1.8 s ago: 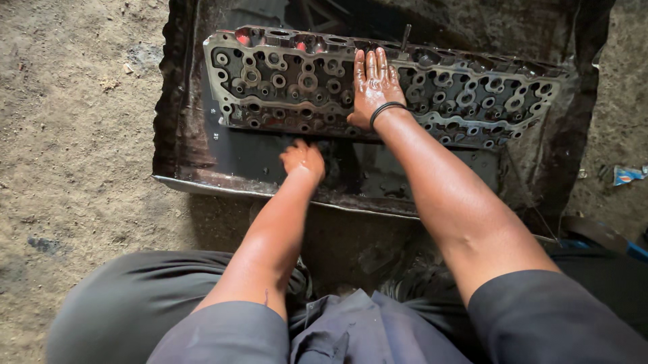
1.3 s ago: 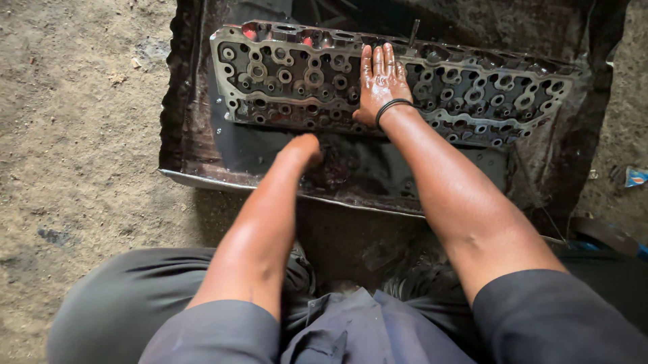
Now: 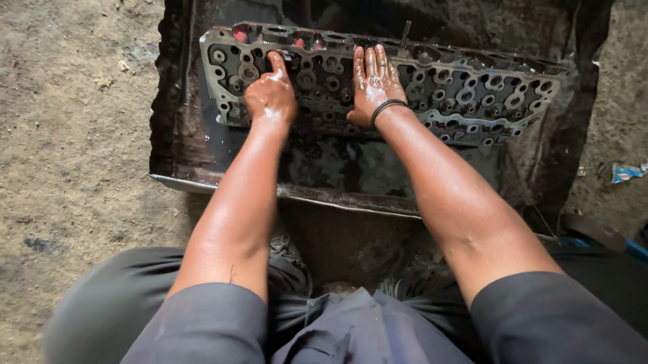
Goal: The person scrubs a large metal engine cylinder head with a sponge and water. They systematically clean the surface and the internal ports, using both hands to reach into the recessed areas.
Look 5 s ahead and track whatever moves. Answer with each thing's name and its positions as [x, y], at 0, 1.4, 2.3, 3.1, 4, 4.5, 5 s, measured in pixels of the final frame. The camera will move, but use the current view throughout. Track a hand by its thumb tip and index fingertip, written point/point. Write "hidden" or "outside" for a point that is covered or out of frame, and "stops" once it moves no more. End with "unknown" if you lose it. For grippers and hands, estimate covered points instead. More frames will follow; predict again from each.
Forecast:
dark wet scrubbing rag: [283, 61] [287, 62] [285, 58] [317, 163] [347, 54] [340, 56] [348, 56]
left hand: [278, 82]/[268, 53] [296, 76]/[285, 51] [287, 60]/[287, 61] [339, 169]/[335, 171] [325, 98]/[330, 61] [350, 83]/[335, 55] [333, 89]/[332, 66]
right hand: [348, 115]/[362, 47] [346, 117]/[361, 47] [346, 117]/[360, 47] [351, 117]/[363, 47] [362, 106]/[367, 49] [351, 100]/[367, 48] [354, 104]/[367, 48]

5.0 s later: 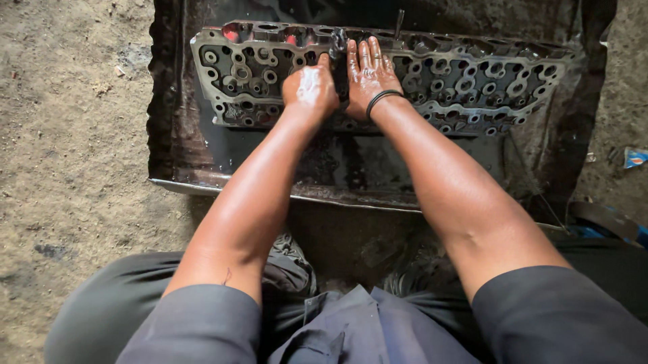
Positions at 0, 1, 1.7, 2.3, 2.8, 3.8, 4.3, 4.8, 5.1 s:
dark wet scrubbing rag: [337, 49] [331, 48] [336, 54] [303, 126] [409, 146] [370, 179] [367, 167] [370, 102] [373, 76]
left hand: [324, 83]/[321, 59] [342, 75]/[324, 56] [323, 93]/[317, 54] [348, 109]/[346, 109] [400, 149]/[402, 149] [341, 98]/[339, 65] [322, 78]/[316, 33] [317, 75]/[311, 34] [314, 76]/[308, 35]
right hand: [346, 97]/[355, 38] [349, 98]/[353, 41] [351, 101]/[354, 42] [354, 103]/[354, 40] [414, 131]/[405, 137] [373, 189]/[375, 168] [370, 173]/[372, 168] [374, 108]/[381, 96] [375, 73]/[379, 68]

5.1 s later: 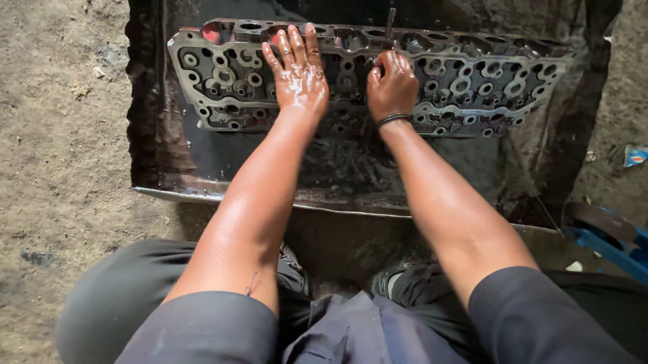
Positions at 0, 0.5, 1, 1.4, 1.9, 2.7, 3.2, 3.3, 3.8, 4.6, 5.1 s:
dark wet scrubbing rag: [375, 69] [380, 131] [366, 67] [358, 102] [374, 110] [364, 78] [357, 115] [352, 120] [356, 114] [359, 93] [412, 158]
right hand: [377, 66]/[380, 61] [378, 76]/[376, 60] [369, 73]/[373, 58] [376, 88]/[375, 77] [386, 88]/[392, 92] [355, 86]/[377, 52] [366, 112]/[374, 61] [348, 103]/[374, 61] [381, 81]/[366, 61] [367, 78]/[364, 86] [410, 167]/[424, 163]

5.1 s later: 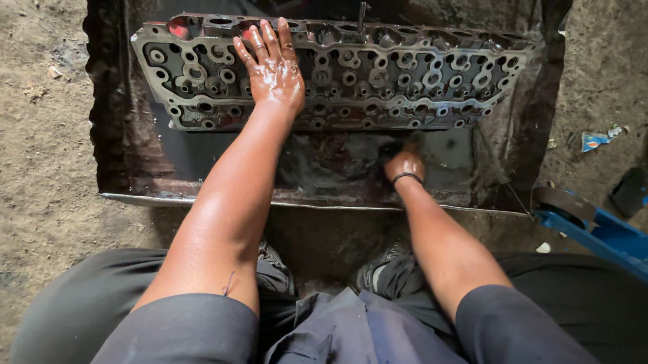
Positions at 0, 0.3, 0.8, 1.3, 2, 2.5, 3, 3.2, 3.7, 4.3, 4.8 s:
dark wet scrubbing rag: [390, 152] [370, 157] [363, 71] [344, 67] [339, 78] [342, 114] [342, 107] [369, 151] [374, 146] [344, 100] [337, 113]
right hand: [388, 161]/[402, 157] [376, 153]/[385, 144] [358, 71]/[368, 63] [341, 70]/[350, 54] [346, 64]/[347, 53] [364, 70]/[360, 53] [352, 98]/[345, 91] [375, 151]/[380, 147] [371, 161]/[375, 157] [354, 47]/[365, 50] [344, 68]/[341, 54]

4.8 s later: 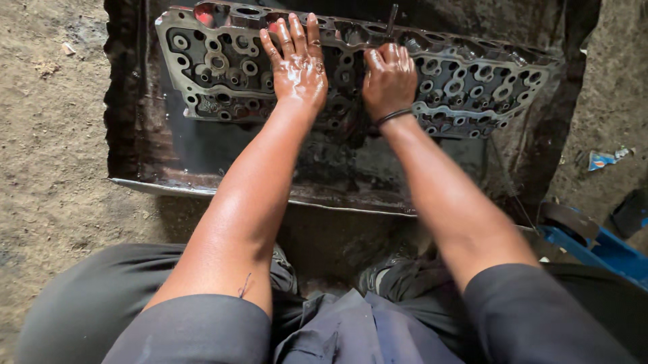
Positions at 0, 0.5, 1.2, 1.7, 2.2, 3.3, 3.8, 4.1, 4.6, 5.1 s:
dark wet scrubbing rag: [359, 113] [359, 108] [380, 163] [345, 169] [429, 119] [435, 74] [432, 72] [414, 107] [395, 163] [411, 146]
left hand: [313, 62]/[307, 15] [313, 61]/[306, 14] [313, 62]/[310, 12] [314, 67]/[310, 10] [330, 89]/[313, 10] [330, 85]/[316, 13] [326, 81]/[314, 12] [331, 84]/[316, 9] [324, 58]/[320, 7] [329, 74]/[321, 4]
right hand: [371, 68]/[370, 54] [375, 55]/[383, 56] [379, 168]/[392, 167] [343, 178]/[351, 171] [445, 95]/[451, 101] [435, 66]/[445, 64] [435, 72]/[442, 66] [434, 85]/[434, 92] [408, 166]/[416, 160] [431, 129]/[431, 127]

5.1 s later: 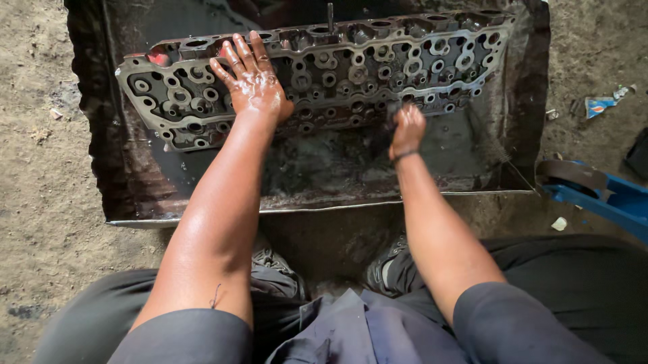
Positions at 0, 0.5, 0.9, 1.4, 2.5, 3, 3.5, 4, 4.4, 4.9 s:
dark wet scrubbing rag: [385, 131] [376, 58] [377, 104] [362, 77] [369, 67] [370, 114] [386, 155] [390, 147] [393, 141] [376, 71]
left hand: [278, 85]/[246, 24] [280, 93]/[243, 34] [279, 90]/[245, 31] [274, 78]/[243, 19] [284, 104]/[244, 39] [277, 98]/[244, 36] [282, 100]/[245, 34] [281, 97]/[246, 39] [277, 91]/[244, 33] [279, 99]/[242, 37]
right hand: [399, 110]/[399, 108] [369, 55]/[383, 46] [384, 62]/[384, 54] [375, 55]/[387, 46] [374, 57]/[381, 53] [376, 66]/[380, 51] [384, 139]/[383, 143] [406, 146]/[417, 141] [393, 136]/[396, 133] [380, 61]/[385, 59]

